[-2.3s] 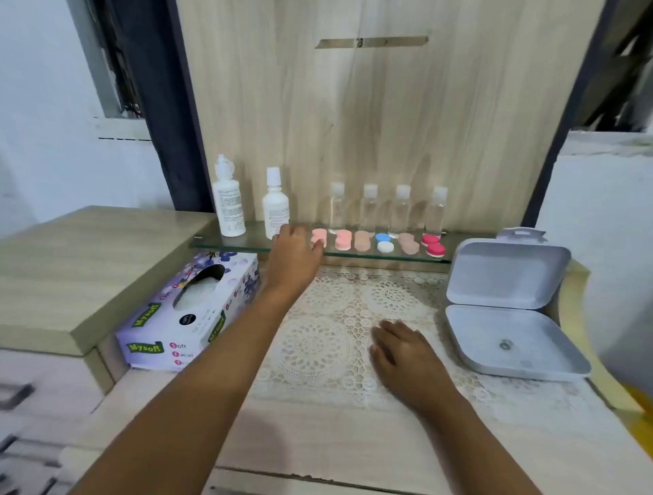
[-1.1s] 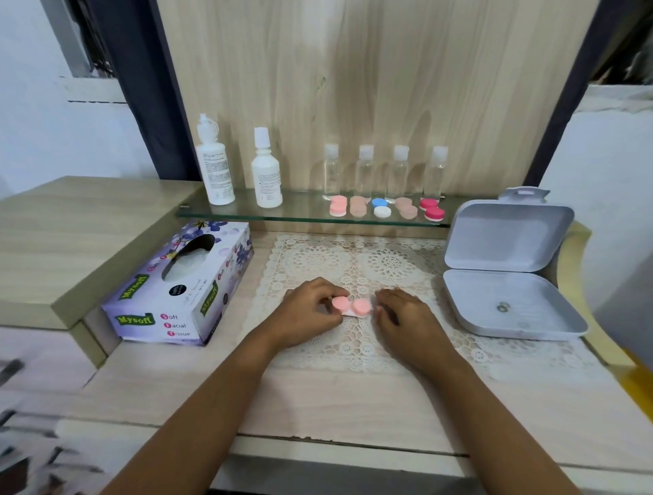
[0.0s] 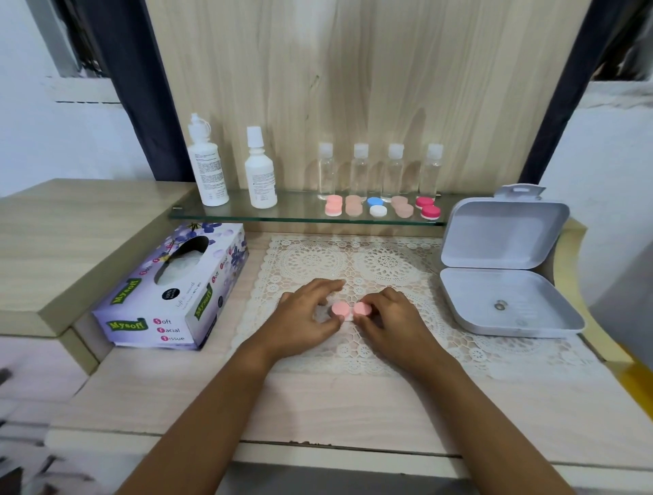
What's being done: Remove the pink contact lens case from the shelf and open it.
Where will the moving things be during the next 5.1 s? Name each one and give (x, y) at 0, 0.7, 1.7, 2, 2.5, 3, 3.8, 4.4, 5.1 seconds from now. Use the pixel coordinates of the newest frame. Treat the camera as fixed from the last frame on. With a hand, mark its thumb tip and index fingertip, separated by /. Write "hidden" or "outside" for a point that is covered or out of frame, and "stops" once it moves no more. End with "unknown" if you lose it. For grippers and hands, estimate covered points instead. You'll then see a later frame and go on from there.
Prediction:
pink lens case cap: (341, 308) (341, 307) (340, 288) stops
pink lens case cap: (361, 308) (362, 308) (362, 308) (362, 308) (363, 310) (362, 309) (368, 298) (361, 290) (362, 289)
left hand: (350, 316)/(349, 283) (347, 314)/(348, 300) (330, 283)/(337, 267) (353, 320)/(347, 304) (348, 314)/(347, 302) (348, 314)/(347, 301) (347, 314)/(347, 301) (347, 315)/(346, 301) (347, 310)/(344, 285)
right hand: (354, 312)/(358, 302) (355, 311)/(357, 300) (357, 312)/(358, 301) (356, 314)/(358, 304) (355, 315)/(357, 309) (356, 313)/(358, 289) (365, 298)/(362, 289) (359, 293)/(360, 284) (363, 314)/(363, 300)

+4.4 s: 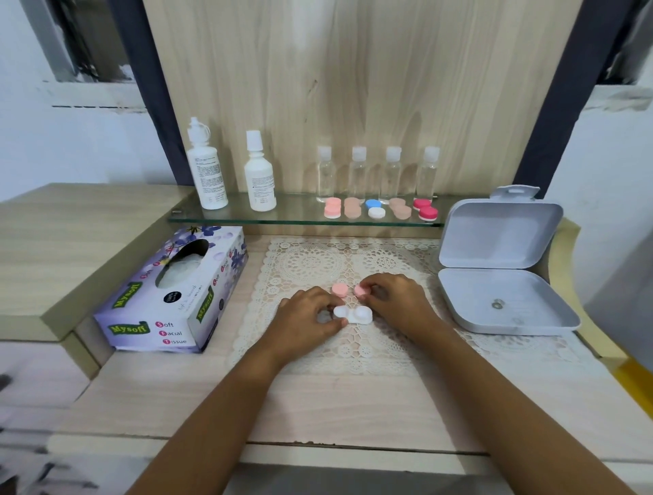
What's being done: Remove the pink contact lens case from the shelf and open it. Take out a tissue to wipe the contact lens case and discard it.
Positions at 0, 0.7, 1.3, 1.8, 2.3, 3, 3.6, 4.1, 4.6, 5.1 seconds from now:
white contact lens case base: (353, 314) (354, 312) (404, 277) (482, 271) (434, 281) (363, 294) (354, 311) stops
left hand: (348, 315)/(347, 302) (347, 311)/(344, 286) (338, 307)/(324, 280) (338, 307)/(323, 281) (337, 307)/(324, 282) (339, 307)/(325, 282) (319, 285)/(324, 270) (185, 227)/(194, 223) (190, 265)/(203, 268) (187, 264)/(194, 271)
right hand: (359, 294)/(359, 285) (363, 315)/(363, 300) (414, 287)/(416, 270) (509, 304)/(496, 276) (530, 309)/(492, 288) (373, 298)/(373, 279) (367, 314)/(367, 309) stops

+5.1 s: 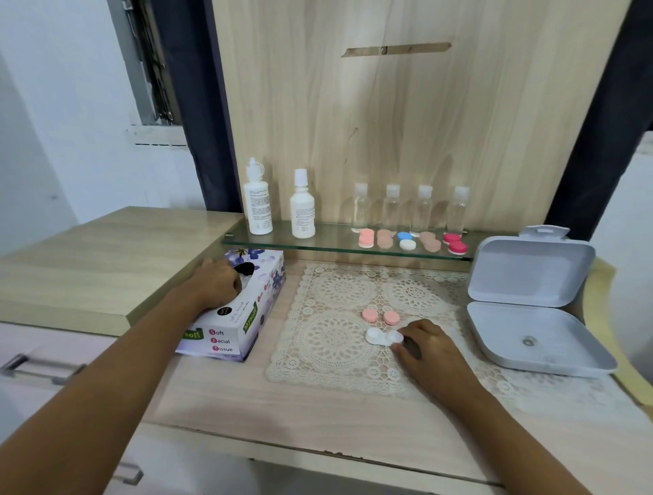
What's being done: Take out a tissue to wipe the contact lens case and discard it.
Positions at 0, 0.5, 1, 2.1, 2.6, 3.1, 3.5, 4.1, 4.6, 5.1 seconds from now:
white tissue: hidden hidden hidden (245, 268) (259, 266) (290, 249) (369, 327) (378, 340) stops
left hand: (234, 282)/(238, 289) (234, 281)/(237, 289) (239, 279)/(246, 286) (240, 260)/(242, 259) (263, 269)/(263, 256) (290, 217)/(302, 214) (361, 301)/(374, 306) (373, 330)/(376, 327) (375, 345)/(376, 338) (377, 340)/(376, 339)

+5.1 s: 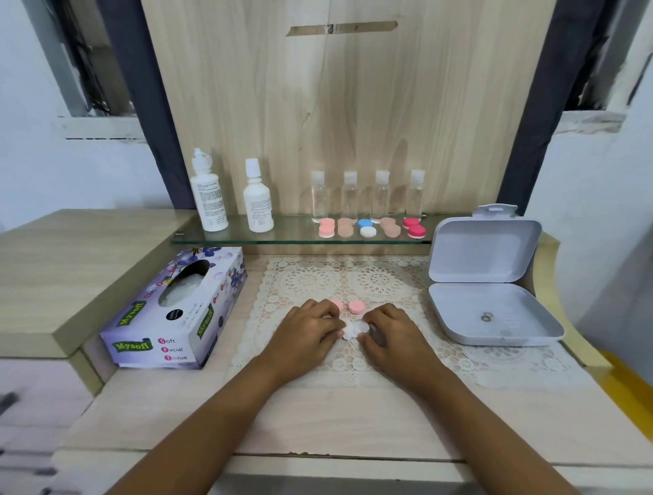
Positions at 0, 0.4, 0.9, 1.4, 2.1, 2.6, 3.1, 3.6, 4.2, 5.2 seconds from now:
white tissue: (347, 331) (347, 330) (345, 330) (344, 330) (343, 331) (338, 330) (337, 329) (333, 323) (404, 318) (365, 331)
left hand: (341, 331)/(342, 330) (336, 334)/(329, 338) (339, 331)/(341, 329) (342, 329)/(341, 328) (339, 332)/(335, 336) (341, 324)/(343, 322) (338, 324)/(340, 326) (339, 311)/(337, 309) (340, 318)/(340, 310) (346, 332)/(348, 321)
right hand: (362, 333)/(362, 326) (361, 333)/(363, 331) (360, 333)/(361, 331) (360, 333)/(360, 330) (361, 334)/(359, 329) (361, 335)/(361, 329) (359, 334)/(360, 330) (355, 322)/(354, 299) (389, 301)/(396, 300) (361, 333)/(353, 329)

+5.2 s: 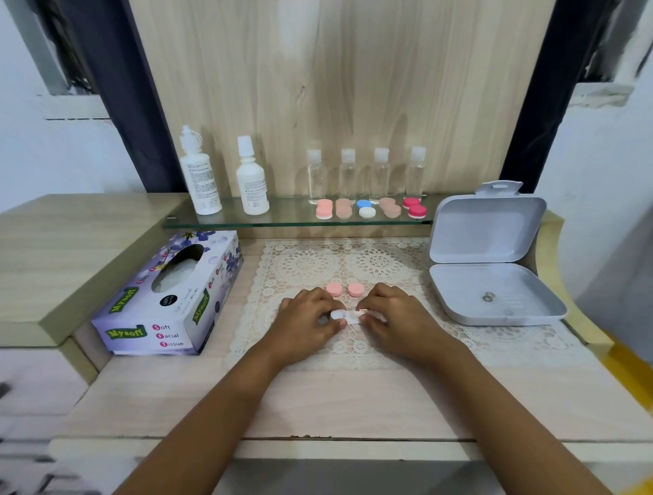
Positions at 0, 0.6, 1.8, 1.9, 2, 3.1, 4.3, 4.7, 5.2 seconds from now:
white tissue: (365, 313) (369, 306) (360, 311) (360, 312) (360, 312) (369, 310) (374, 308) (372, 301) (344, 301)
right hand: (361, 315)/(353, 312) (362, 306)/(357, 302) (357, 306)/(352, 305) (357, 305)/(354, 304) (358, 304)/(356, 302) (362, 317)/(354, 304) (355, 312)/(358, 315) (363, 302)/(365, 303) (351, 302)/(345, 299)

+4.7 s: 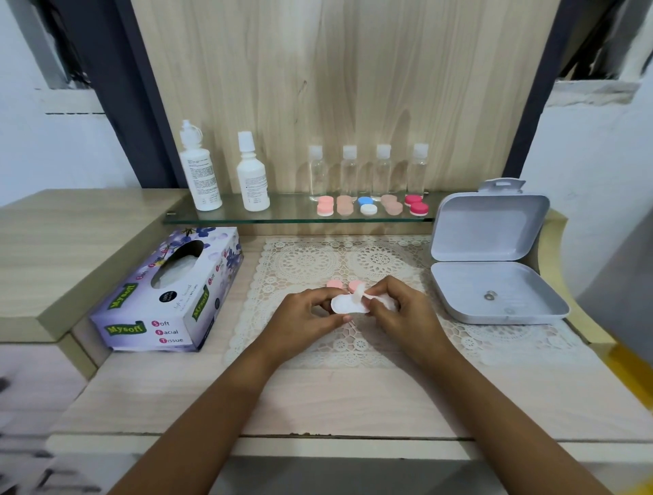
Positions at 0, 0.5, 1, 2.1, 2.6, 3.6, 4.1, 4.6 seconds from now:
white contact lens case base: (348, 304) (341, 306) (342, 303) (345, 304) (335, 308) (346, 303) stops
white tissue: (373, 299) (345, 298) (352, 303) (358, 302) (340, 308) (379, 307) (368, 306) (384, 305)
left hand: (352, 317)/(354, 294) (351, 318)/(355, 297) (349, 317)/(354, 294) (348, 317)/(353, 291) (342, 323)/(355, 300) (349, 314)/(354, 288) (340, 309)/(341, 290) (340, 309)/(335, 282)
right hand: (364, 300)/(366, 301) (352, 300)/(346, 297) (355, 308)/(351, 305) (358, 310)/(358, 307) (347, 311)/(342, 309) (363, 296)/(359, 286) (366, 304)/(361, 297) (385, 302)/(377, 299)

